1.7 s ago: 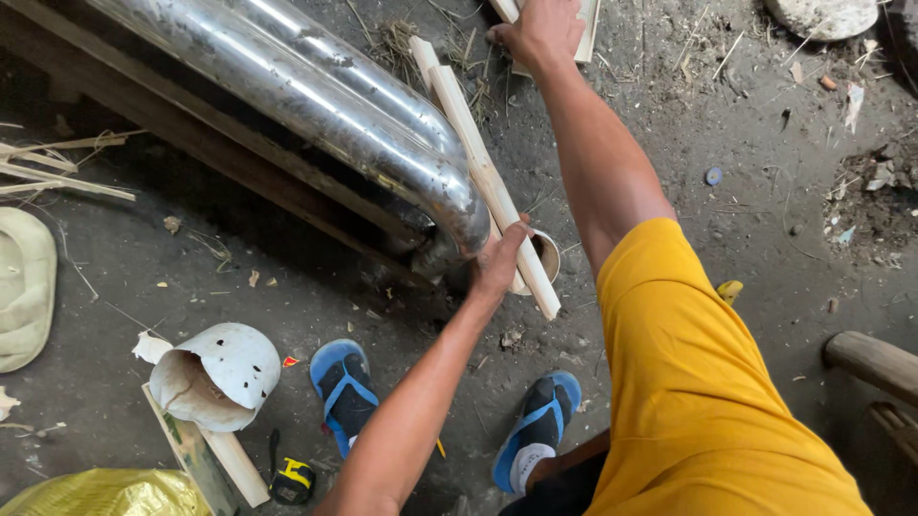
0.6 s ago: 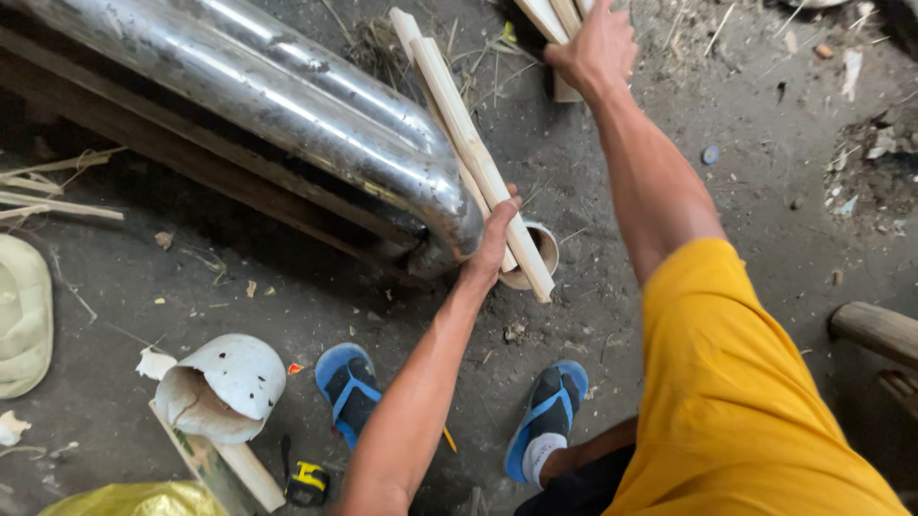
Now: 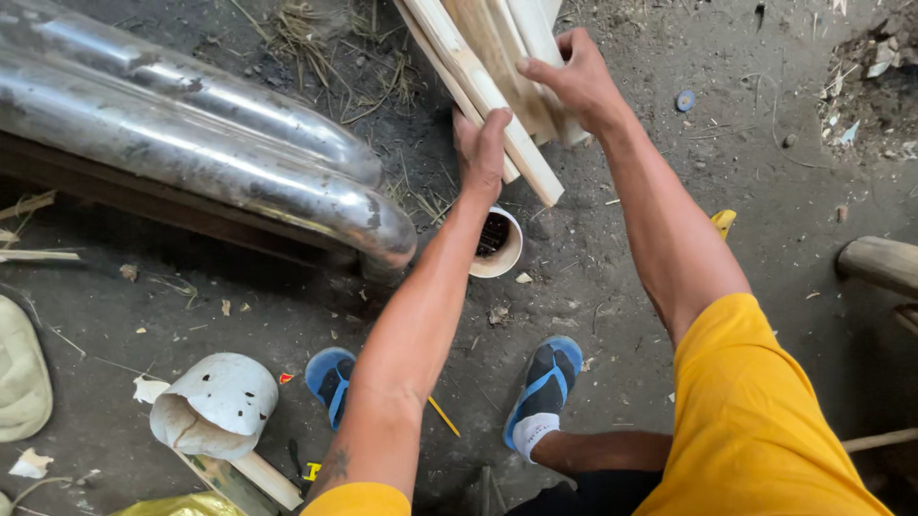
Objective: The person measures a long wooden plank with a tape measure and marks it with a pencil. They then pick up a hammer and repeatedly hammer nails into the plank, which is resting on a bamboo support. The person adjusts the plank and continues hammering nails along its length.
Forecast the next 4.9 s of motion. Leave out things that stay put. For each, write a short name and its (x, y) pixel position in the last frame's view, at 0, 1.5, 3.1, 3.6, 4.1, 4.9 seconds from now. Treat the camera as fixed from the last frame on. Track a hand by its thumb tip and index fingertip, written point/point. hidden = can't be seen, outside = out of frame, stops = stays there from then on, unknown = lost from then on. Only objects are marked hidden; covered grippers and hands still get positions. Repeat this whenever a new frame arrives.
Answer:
bundle of short bamboo slats: (491, 75) (313, 490) (146, 483) stops
long pale bamboo plank: hidden hidden hidden outside (772, 373) (665, 343)
long green bamboo strip: hidden hidden hidden outside (741, 352) (612, 307)
left hand: (505, 111)/(482, 84) (315, 467)/(215, 442) (469, 265)/(458, 248) (462, 242)/(444, 233) (696, 278)/(695, 233) (633, 375)/(611, 324)
right hand: (524, 69)/(554, 40) (347, 441)/(350, 375) unknown

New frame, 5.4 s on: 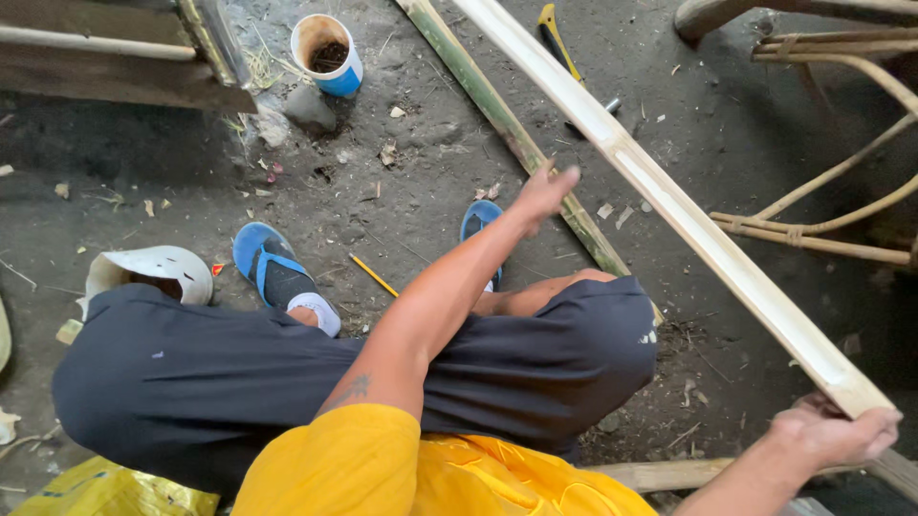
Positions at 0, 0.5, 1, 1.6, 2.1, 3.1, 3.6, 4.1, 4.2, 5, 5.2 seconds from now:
long pale bamboo plank: (660, 186) (665, 150) (464, 102) (313, 153) (259, 148) (266, 172) stops
long green bamboo strip: (519, 143) (514, 103) stops
black and yellow tape measure: (282, 383) (282, 383) (282, 383) (282, 383) (282, 383) (167, 266) (272, 217) (236, 183) (231, 182) (240, 215) (241, 217)
yellow pencil: (374, 275) (374, 275) (374, 275) (374, 275) (282, 205) (201, 213) (276, 158) (558, 7) (554, 9) (331, 127) (332, 129)
left hand: (580, 173)/(550, 156) (615, 117)/(606, 82) (450, 112)/(455, 106) (313, 151)/(318, 153) (182, 163)/(179, 157) (190, 223)/(221, 197) (301, 185)/(307, 182) (257, 176)/(235, 169) (248, 178)/(223, 171) (246, 195)/(224, 196) (247, 198)/(226, 197)
right hand: (908, 419)/(897, 405) (890, 410)/(892, 376) (679, 149)/(686, 129) (383, 221)/(398, 209) (328, 206)/(329, 200) (258, 204)/(267, 214) (304, 188)/(309, 189) (553, 29)/(559, 39) (555, 34)/(561, 42) (341, 141)/(343, 134) (343, 142)/(347, 137)

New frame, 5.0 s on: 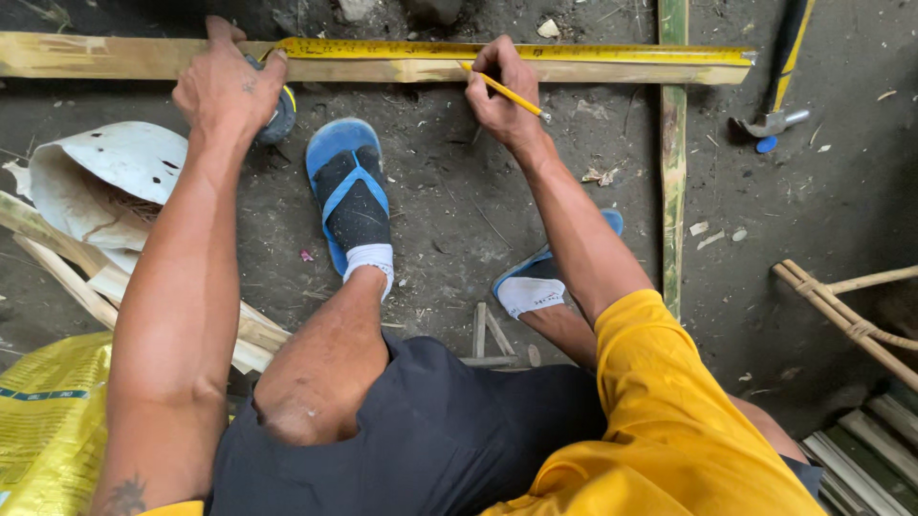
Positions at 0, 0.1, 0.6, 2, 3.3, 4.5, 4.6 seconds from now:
black and yellow tape measure: (275, 109) (276, 113) (278, 116) (231, 83) (243, 84) (345, 256) (350, 258)
yellow pencil: (503, 90) (503, 88) (510, 88) (516, 122) (479, 102) (421, 200) (385, 212)
left hand: (278, 58)/(230, 30) (278, 62)/(231, 32) (278, 66)/(232, 37) (225, 57)/(196, 48) (230, 59)/(207, 54) (358, 237)/(363, 214) (361, 238)/(364, 214)
right hand: (476, 70)/(485, 63) (476, 70)/(486, 67) (474, 71)/(480, 67) (494, 94)/(488, 75) (447, 87)/(453, 87) (390, 200)/(381, 193) (365, 208)/(350, 195)

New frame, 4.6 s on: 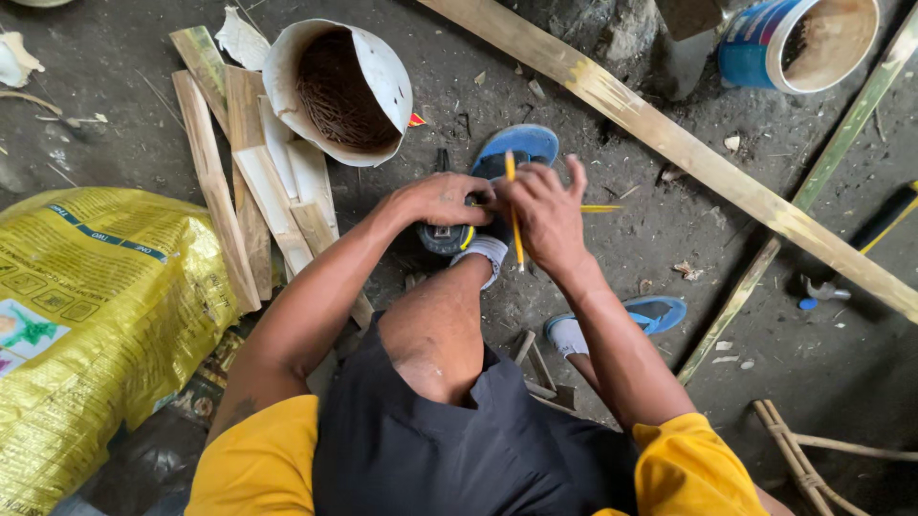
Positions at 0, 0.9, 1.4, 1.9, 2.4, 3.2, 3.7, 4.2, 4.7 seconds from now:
long pale bamboo plank: (688, 153) (688, 153) (736, 141) (898, 203) outside outside outside (891, 131) outside
black and yellow tape measure: (446, 234) (425, 200) stops
yellow pencil: (514, 209) (557, 255) stops
claw hammer with yellow and black handle: (875, 236) (875, 236) (875, 236) (875, 236) (846, 254) (806, 278) outside outside (869, 150)
left hand: (482, 221)/(486, 202) (374, 110)/(370, 107) (357, 91)/(351, 77) (379, 46)/(373, 27) (647, 71)/(650, 68) (633, 70)/(635, 51) (769, 48)/(786, 23) (392, 123)/(394, 110) (378, 137)/(352, 112)
right hand: (517, 198)/(514, 182) (589, 218)/(595, 215) (680, 161)/(716, 123) (813, 153)/(815, 144) unknown

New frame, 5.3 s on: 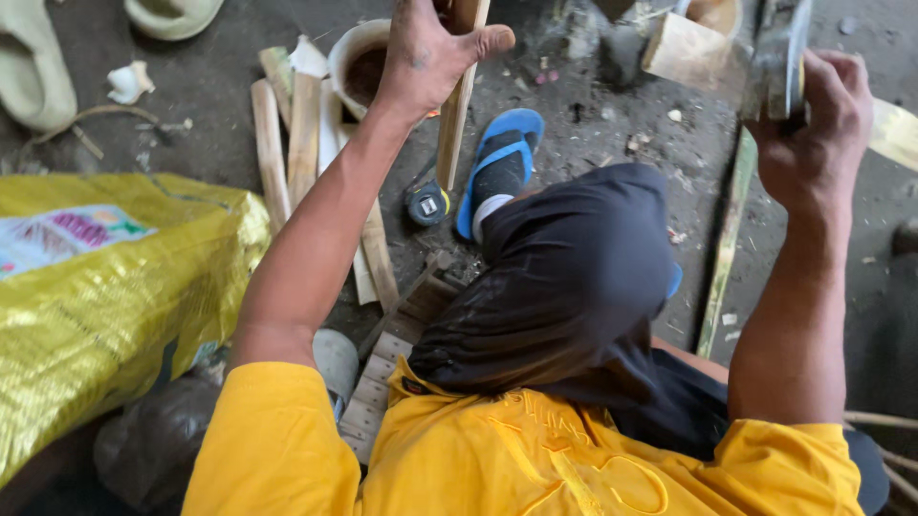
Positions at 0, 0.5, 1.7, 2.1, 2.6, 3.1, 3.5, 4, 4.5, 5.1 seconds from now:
long pale bamboo plank: (889, 132) outside (846, 127) (857, 133) (869, 132) (865, 132) (861, 132) (874, 134) (886, 134) (908, 141)
claw hammer with yellow and black handle: (777, 79) (778, 91) (692, 90) (684, 95) (680, 85) (684, 89) (684, 87) (686, 78) (685, 77) (707, 130)
short bamboo slat: (459, 86) (525, 43) (554, 61) (556, 61) (562, 61) (564, 65) (576, 67) (595, 66) (598, 66) hidden
left hand: (506, 42)/outside (525, 46)/(535, 8) (583, 103)/(582, 26) (590, 98)/(588, 31) (594, 101)/(594, 30) (597, 102)/(595, 29) (570, 66)/(580, 3) (612, 33)/(618, 22) (620, 47)/(616, 42) (623, 49)/(618, 37)
right hand: (768, 125)/(785, 82) (766, 122)/(797, 78) (677, 118)/(700, 69) (657, 121)/(688, 67) (645, 107)/(681, 55) (645, 109)/(686, 54) (644, 102)/(683, 52) (648, 105)/(684, 57) (646, 101)/(683, 55) (691, 198)/(734, 152)

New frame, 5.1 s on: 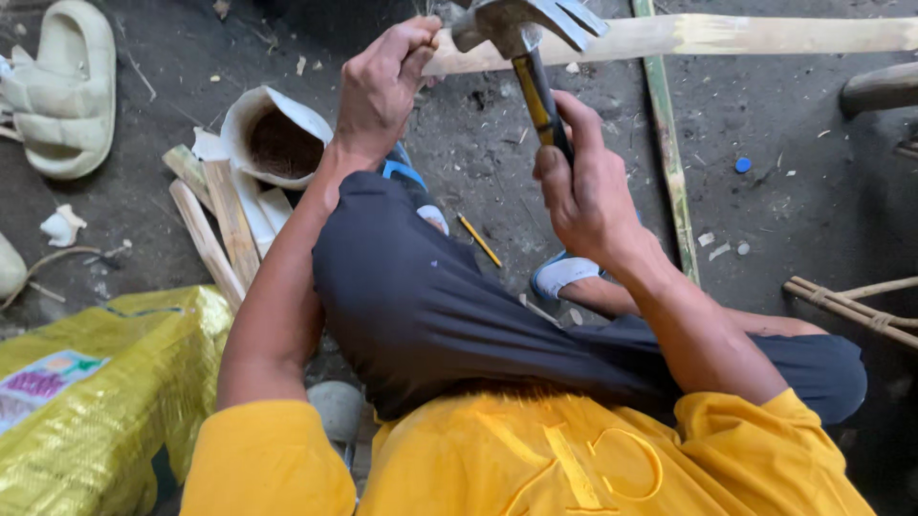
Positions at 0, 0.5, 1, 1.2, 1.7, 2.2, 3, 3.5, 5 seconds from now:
long pale bamboo plank: (710, 34) (722, 42) (717, 48) (712, 48) (710, 47) (715, 43) (704, 52) (690, 55) (617, 48)
claw hammer with yellow and black handle: (536, 93) (562, 95) (518, 103) (520, 105) (500, 90) (502, 82) (491, 94) (656, 84) (545, 112)
short bamboo slat: hidden hidden (417, 77) (416, 76) (407, 75) (408, 67) (409, 78) (426, 75) (403, 95)
small metal nail: (435, 42) (433, 48) (435, 63) (430, 59) (430, 59) (430, 59) (430, 59) hidden hidden
left hand: (431, 53)/(425, 43) (432, 55)/(425, 43) (445, 86)/(432, 53) (448, 97)/(430, 44) (443, 94)/(426, 34) (439, 92)/(424, 26) (443, 100)/(421, 25) (429, 97)/(424, 66) (272, 136)/(280, 135)
right hand: (548, 160)/(564, 105) (542, 148)/(567, 78) (529, 161)/(542, 111) (526, 158)/(538, 109) (525, 147)/(534, 85) (510, 140)/(518, 83) (511, 133)/(523, 111) (534, 147)/(545, 133) (528, 146)/(541, 148)

